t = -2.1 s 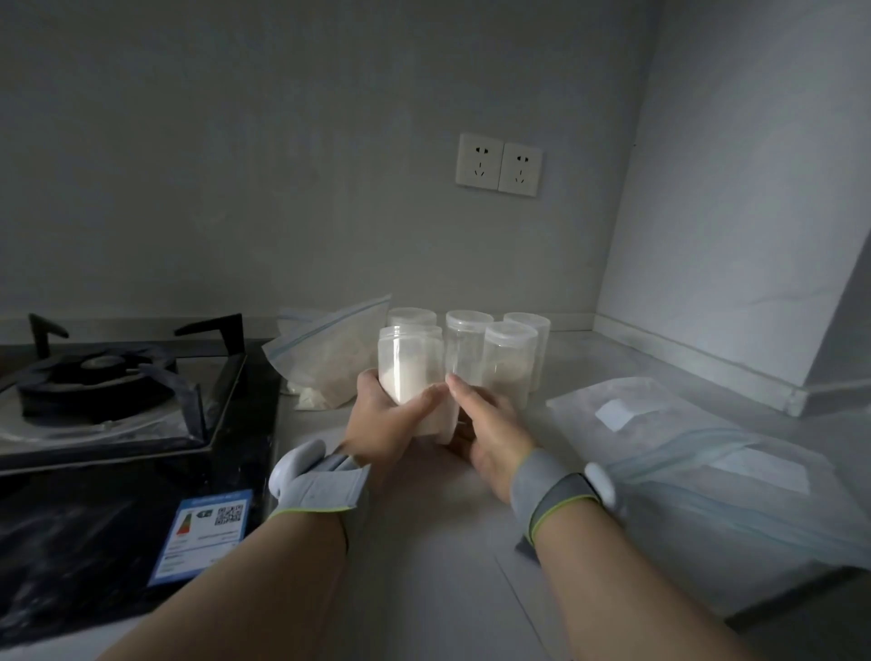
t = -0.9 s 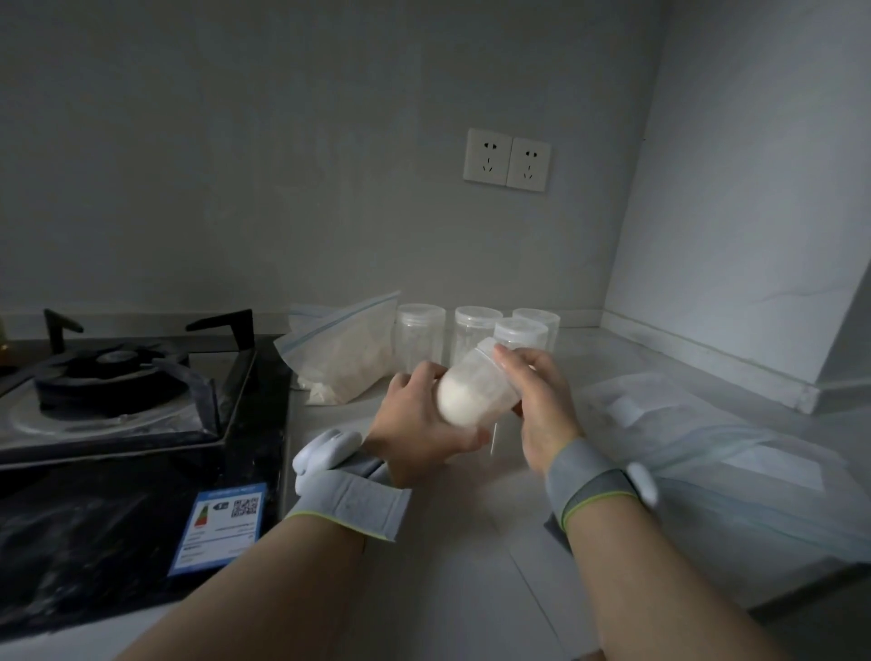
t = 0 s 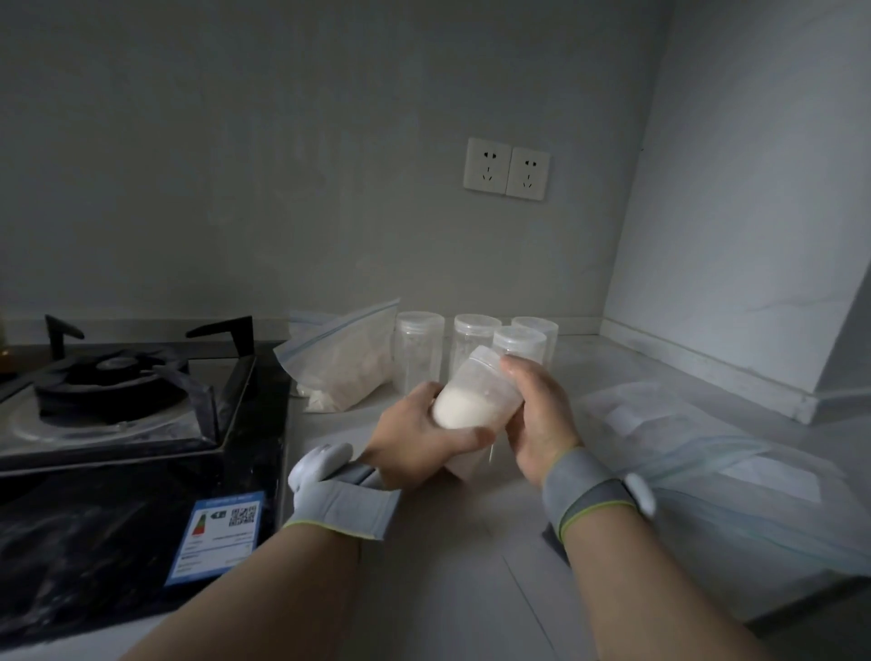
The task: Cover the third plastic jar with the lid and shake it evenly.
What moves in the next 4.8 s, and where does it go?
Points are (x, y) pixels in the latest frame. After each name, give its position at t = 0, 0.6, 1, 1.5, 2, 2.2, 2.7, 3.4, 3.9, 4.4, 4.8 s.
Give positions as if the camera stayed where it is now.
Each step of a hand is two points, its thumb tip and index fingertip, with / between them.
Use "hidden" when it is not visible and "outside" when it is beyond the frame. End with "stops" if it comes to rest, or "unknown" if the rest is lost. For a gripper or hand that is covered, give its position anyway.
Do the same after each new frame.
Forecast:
clear plastic jar filled with white powder: (472, 406) (472, 403) (474, 407) (478, 406) (474, 402) (486, 401) (471, 399) (471, 394) (467, 356) stops
translucent round jar lid: (495, 367) (493, 362) (494, 362) (498, 363) (494, 365) (508, 369) (490, 364) (483, 357) (467, 331) stops
left hand: (503, 434)/(465, 396) (502, 427)/(461, 389) (507, 423)/(465, 395) (512, 431)/(469, 393) (510, 432)/(462, 389) (501, 432)/(457, 383) (498, 434)/(448, 380) (511, 428)/(448, 386) (451, 396)/(436, 396) (438, 420)/(453, 423) (412, 376)/(418, 385)
right hand: (491, 360)/(493, 358) (486, 357)/(497, 362) (483, 352)/(494, 364) (481, 355)/(497, 366) (484, 357)/(495, 364) (506, 359)/(494, 358) (485, 356)/(509, 373) (480, 350)/(507, 345) (517, 405)/(520, 401) (510, 423)/(509, 429) (503, 408)/(503, 419)

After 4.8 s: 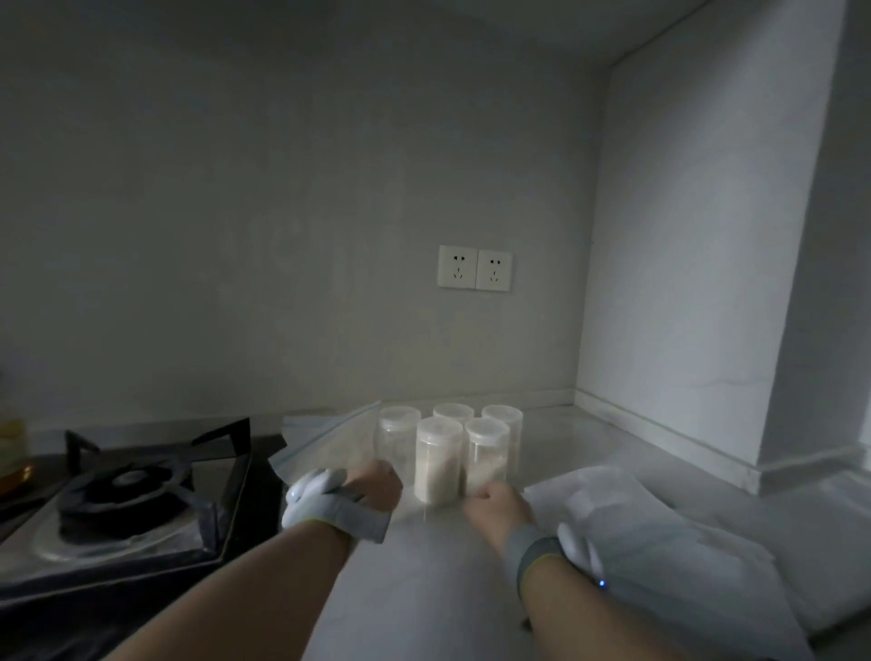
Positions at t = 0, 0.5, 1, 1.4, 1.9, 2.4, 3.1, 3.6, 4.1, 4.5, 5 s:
empty clear plastic jar: (397, 443) (397, 443) (400, 466) (375, 535) (367, 577) (372, 547) (385, 495) (392, 503) (386, 518) (395, 504) (395, 501)
translucent round jar lid: (399, 414) (393, 432) (387, 454) (380, 477) (362, 510) (371, 494) (402, 463) (410, 463) (401, 461) (405, 461) (408, 461)
left hand: (390, 477)/(397, 484) (398, 412)/(415, 392) (413, 446)/(395, 411) (403, 502)/(381, 451) (407, 563)/(357, 511) (414, 566)/(368, 516) (416, 521)/(381, 488) (421, 526)/(385, 490) (394, 536)/(410, 497) (421, 523)/(386, 485) (429, 524)/(387, 491)
right hand: (470, 504)/(469, 517) (438, 416)/(436, 416) (435, 419)/(440, 411) (374, 468)/(377, 462) (336, 517)/(374, 496) (340, 499)/(382, 482) (374, 451)/(403, 456) (392, 445)/(414, 462) (387, 455)/(389, 466) (389, 451)/(406, 458) (391, 445)/(401, 454)

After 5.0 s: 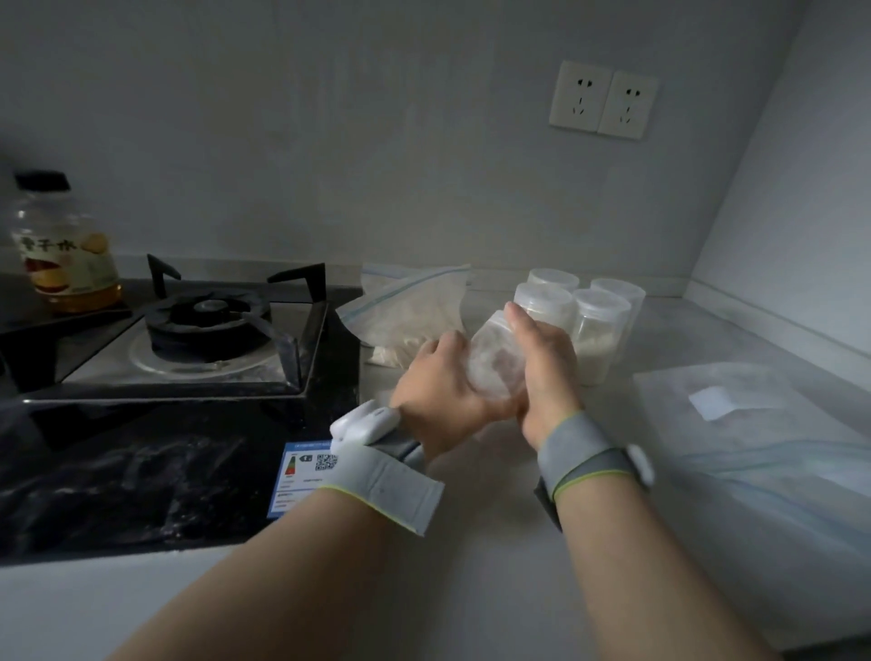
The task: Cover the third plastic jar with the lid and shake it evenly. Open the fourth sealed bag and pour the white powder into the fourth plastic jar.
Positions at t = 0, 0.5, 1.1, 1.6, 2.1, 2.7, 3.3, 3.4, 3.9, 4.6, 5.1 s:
empty clear plastic jar: (495, 364) (489, 367) (495, 369) (495, 370) (473, 357) (492, 354) (491, 342) stops
translucent round jar lid: (512, 322) (504, 321) (510, 317) (512, 315) (563, 353) (566, 394) (563, 401) stops
zip bag of white powder: (406, 312) (406, 312) (406, 312) (406, 312) (406, 312) (406, 312) (406, 312) (437, 318) (440, 370) (440, 371) (432, 375)
left hand: (533, 394)/(483, 353) (530, 393)/(485, 360) (525, 384)/(494, 355) (526, 385)/(506, 353) (511, 370)/(463, 343) (493, 397)/(452, 364) (417, 319)/(413, 296) (408, 324)/(409, 309) (434, 354)/(436, 314) (437, 347)/(446, 357) (432, 346)/(438, 361)
right hand: (498, 298)/(499, 316) (492, 301)/(498, 315) (519, 307)/(494, 312) (489, 305)/(504, 308) (581, 325)/(549, 344) (563, 381)/(565, 369) (571, 365)/(565, 370) (573, 363)/(567, 368) (511, 363)/(503, 400) (453, 350)/(458, 367) (435, 357)/(443, 359)

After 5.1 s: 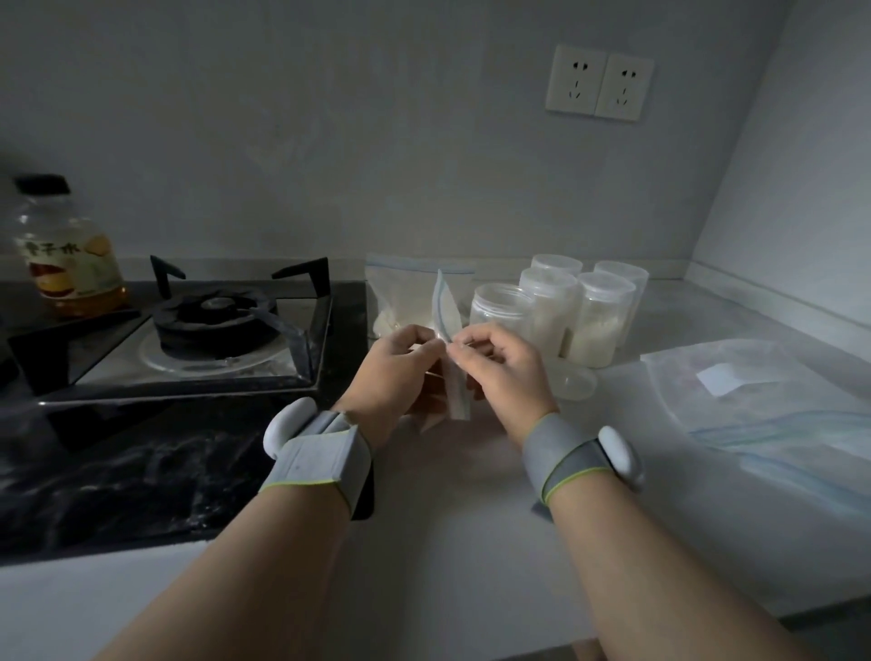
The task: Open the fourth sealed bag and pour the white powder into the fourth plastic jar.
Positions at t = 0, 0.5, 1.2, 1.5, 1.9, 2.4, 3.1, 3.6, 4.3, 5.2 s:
left hand: (442, 333)/(449, 348) (444, 340)/(452, 354) (453, 346)/(452, 356) (455, 343)/(447, 351) (458, 343)/(449, 354) (460, 353)/(457, 364) (443, 352)/(447, 361) (441, 351)/(441, 363) (372, 317)/(384, 317) (406, 305)/(412, 319)
right hand: (445, 344)/(454, 346) (447, 349)/(456, 359) (458, 362)/(454, 367) (458, 357)/(454, 363) (455, 356)/(452, 363) (461, 356)/(458, 365) (462, 353)/(458, 361) (462, 353)/(460, 358) (519, 330)/(515, 336) (477, 339)/(468, 320)

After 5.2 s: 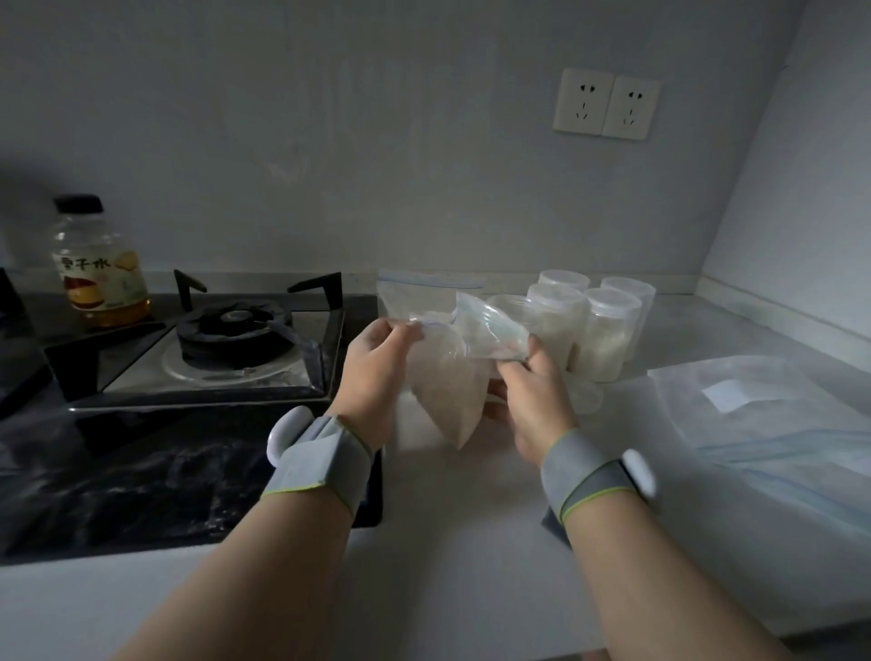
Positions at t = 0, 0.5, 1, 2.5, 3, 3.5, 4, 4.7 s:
empty clear plastic jar: (510, 334) (509, 340) (509, 345) (498, 370) stops
zip bag of white powder: (453, 371) (465, 353) (400, 338) (413, 255) (432, 273) (443, 300) (440, 294) (443, 308)
left hand: (415, 319)/(420, 332) (401, 322)/(462, 331) (400, 318)/(415, 323) (351, 233)/(360, 242) (378, 232)/(380, 242) (392, 250)/(415, 251) (387, 253)/(401, 246) (387, 266)/(396, 267)
right hand: (483, 353)/(475, 334) (500, 328)/(497, 325) (482, 352)/(538, 337) (508, 237)/(480, 230) (461, 302)/(471, 320) (464, 300)/(478, 332) (476, 298)/(493, 327) (481, 298)/(498, 326)

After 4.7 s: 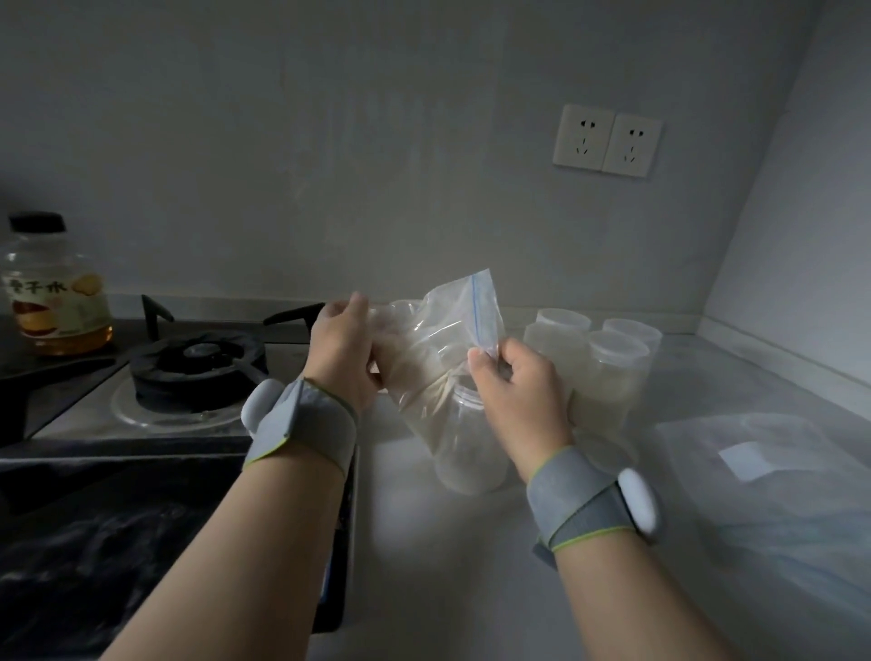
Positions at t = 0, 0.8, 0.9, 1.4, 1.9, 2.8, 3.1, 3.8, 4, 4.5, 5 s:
zip bag of white powder: (430, 352) (471, 359) (473, 359) (464, 360) (452, 319) (446, 315) (441, 317) (441, 320) (441, 329) (448, 337) (449, 324)
left hand: (371, 301)/(381, 303) (448, 329)/(465, 370) (461, 333)/(474, 374) (465, 330)/(469, 370) (449, 326)/(449, 309) (435, 399)/(450, 340) (439, 394)/(435, 356) (435, 385)/(436, 342) (432, 407)/(444, 353) (430, 420)/(440, 383) (427, 399)/(434, 369)
right hand: (473, 343)/(491, 377) (503, 334)/(508, 363) (508, 334)/(522, 371) (505, 325)/(507, 359) (519, 323)/(517, 337) (493, 341)/(499, 370) (495, 336)/(507, 367) (494, 328)/(486, 349) (497, 329)/(486, 339) (490, 326)/(515, 388) (510, 310)/(492, 349)

